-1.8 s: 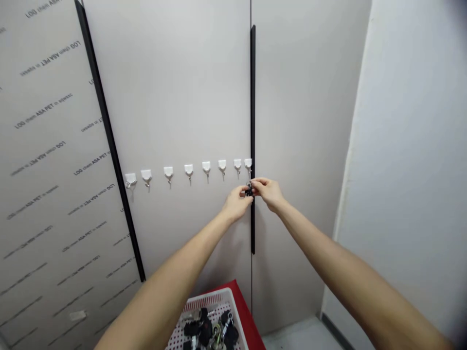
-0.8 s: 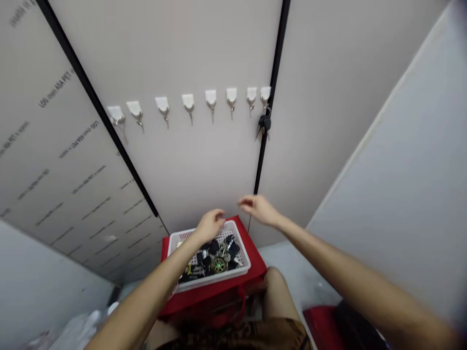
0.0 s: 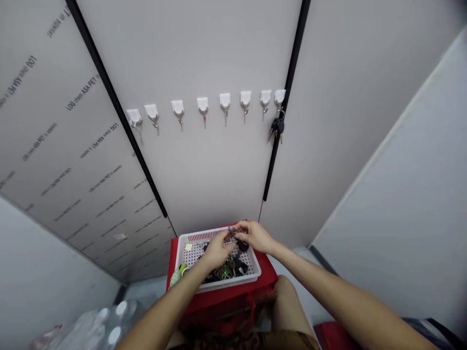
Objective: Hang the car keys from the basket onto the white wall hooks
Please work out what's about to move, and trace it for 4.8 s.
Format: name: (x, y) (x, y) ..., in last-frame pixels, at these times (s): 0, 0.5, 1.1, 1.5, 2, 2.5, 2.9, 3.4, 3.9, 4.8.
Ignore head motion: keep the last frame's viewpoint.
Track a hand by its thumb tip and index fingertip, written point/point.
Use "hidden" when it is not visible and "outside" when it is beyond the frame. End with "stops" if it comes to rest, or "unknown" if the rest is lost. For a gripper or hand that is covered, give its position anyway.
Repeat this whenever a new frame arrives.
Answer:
keys with silver clip: (231, 234) (256, 160) (263, 132) stops
brass and silver key bunch: hidden hidden hidden hidden hidden (228, 247) (232, 225) (244, 136) stops
left hand: (234, 244)/(236, 234) (257, 175)/(256, 163) (268, 148)/(265, 137) (235, 203)/(235, 193) (221, 267)/(222, 261) (225, 238)/(226, 243) (231, 209)/(231, 213) (244, 146)/(245, 133) (245, 141)/(244, 129) (206, 254)/(211, 249)
right hand: (237, 235)/(234, 234) (259, 146)/(255, 144) (266, 117)/(262, 118) (258, 170)/(254, 164) (233, 262)/(225, 259) (229, 236)/(228, 239) (234, 212)/(233, 216) (251, 121)/(250, 123) (251, 116)/(249, 118) (220, 246)/(216, 246)

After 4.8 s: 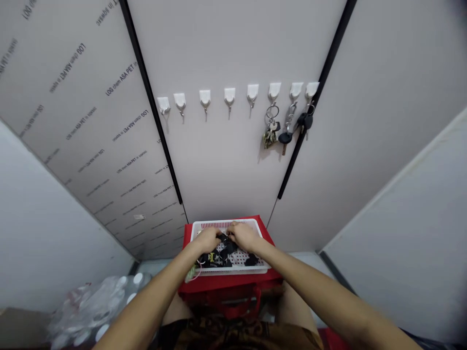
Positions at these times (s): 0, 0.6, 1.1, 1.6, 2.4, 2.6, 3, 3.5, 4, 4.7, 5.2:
bunch of black car keys: (225, 240) (234, 219) (247, 140) (251, 117) stops
key with black and red fob: hidden hidden hidden hidden (232, 247) (229, 248) (233, 238) (235, 209) (230, 137) (231, 127) (228, 128)
left hand: (219, 241)/(223, 238) (233, 223)/(236, 217) (246, 144)/(245, 130) (251, 121)/(248, 111) (225, 257)/(226, 251) (224, 257)/(227, 250) (228, 241)/(232, 240) (230, 205)/(233, 201) (226, 134)/(225, 123) (228, 142)/(230, 129) (242, 258)/(244, 254)
right hand: (232, 236)/(228, 236) (242, 215)/(240, 218) (254, 127)/(252, 132) (257, 101)/(255, 108) (237, 249)/(232, 243) (233, 243)/(232, 244) (234, 227)/(234, 233) (237, 205)/(234, 206) (234, 123)/(232, 130) (239, 114)/(235, 112) (257, 261)/(250, 254)

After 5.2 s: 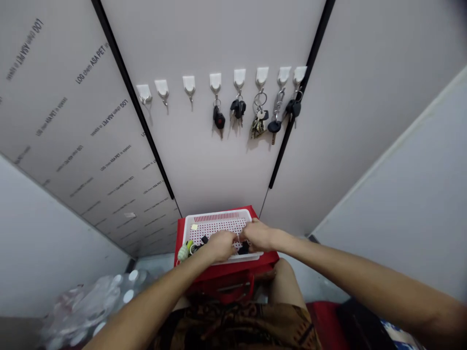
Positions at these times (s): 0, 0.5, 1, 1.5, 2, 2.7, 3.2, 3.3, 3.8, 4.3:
small black-headed key set: (244, 248) (243, 240) (231, 226) (195, 131) (190, 105) (191, 114) stops
black and silver key set: hidden hidden hidden hidden hidden (216, 234) (224, 231) (217, 226) (200, 191) (182, 173)
left hand: (235, 248)/(237, 244) (234, 251)/(236, 245) (230, 224)/(232, 224) (197, 142)/(201, 142) (188, 120)/(185, 111) (204, 229)/(208, 223) (207, 237)/(210, 228) (211, 230)/(215, 221) (193, 188)/(194, 188) (172, 159)/(173, 158)
right hand: (250, 249)/(243, 243) (244, 233)/(242, 234) (238, 224)/(237, 228) (196, 122)/(196, 128) (191, 93)/(190, 99) (213, 238)/(208, 231) (219, 223)/(215, 223) (216, 218)/(212, 215) (200, 182)/(198, 181) (181, 164)/(182, 166)

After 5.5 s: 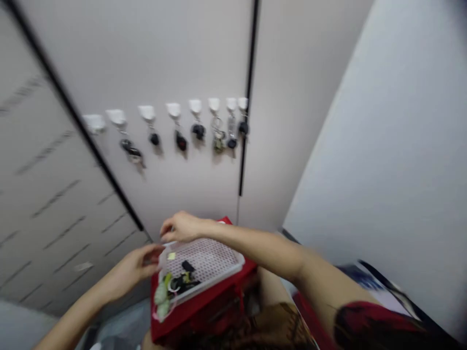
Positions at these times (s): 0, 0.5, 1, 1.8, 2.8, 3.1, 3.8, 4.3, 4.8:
keychain with green tag and strap: (170, 288) (184, 278) (206, 243) (115, 191) (120, 194) (128, 196) (124, 199) stops
right hand: (163, 241)/(160, 238) (194, 286)/(193, 278) (196, 244)/(194, 235) (70, 132)/(87, 104) (88, 142)/(82, 113) (95, 151)/(89, 122) (105, 153)/(96, 122) (99, 146)/(84, 115) (153, 177)/(161, 186)

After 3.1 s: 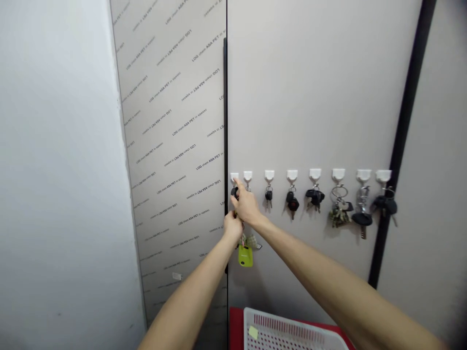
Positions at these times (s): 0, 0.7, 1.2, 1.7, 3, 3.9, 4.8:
small black-headed key set: (269, 196) (269, 196) (269, 196) (269, 196) (269, 196) (265, 190) outside
keychain with green tag and strap: (244, 238) (241, 240) (243, 238) (238, 236) (254, 229) (250, 212) (260, 343)
left hand: (243, 216)/(243, 217) (245, 219)/(245, 223) (243, 212)/(243, 218) (235, 222)/(232, 216) (290, 221)/(262, 195) (252, 174)/(255, 179) outside/(278, 336)
right hand: (233, 196)/(236, 178) (237, 199)/(240, 179) (235, 193)/(235, 174) (268, 230)/(273, 242) (322, 232)/(318, 201) (277, 186)/(273, 192) (249, 201)/(253, 192)

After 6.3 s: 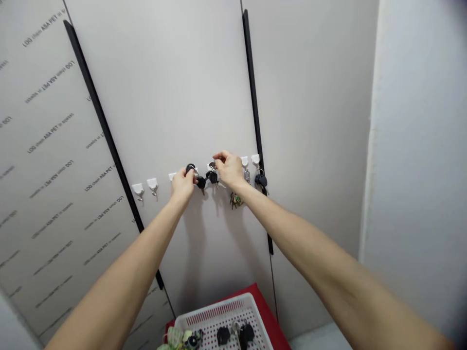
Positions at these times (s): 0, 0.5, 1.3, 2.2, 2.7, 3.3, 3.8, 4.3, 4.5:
keys with silver clip: (247, 176) (247, 176) (247, 176) (247, 176) (247, 176) (247, 176) (247, 176) (247, 176) (249, 191)
brass and silver key bunch: (236, 199) (236, 199) (236, 199) hidden hidden (234, 195) (236, 172) (221, 179) (232, 261)
bunch of black car keys: (212, 175) (218, 187) (212, 167) (213, 182) (214, 187) (213, 233) (226, 330) stops
key with black and red fob: (197, 178) (213, 185) (200, 162) (209, 177) (221, 200) (219, 248) hidden hidden hidden
left hand: (192, 170)/(194, 172) (217, 189)/(219, 190) (206, 163)/(208, 163) (207, 176)/(212, 173) (216, 191)/(216, 191) (211, 237)/(216, 237) (217, 329)/(223, 305) (229, 189)/(228, 186) (239, 237)/(245, 241)
right hand: (218, 159)/(212, 158) (219, 171)/(215, 171) (223, 178)/(218, 173) (217, 184)/(211, 176) (218, 181)/(217, 180) (232, 185)/(235, 177) (235, 152)/(232, 152) (225, 171)/(224, 174) (247, 183)/(249, 182)

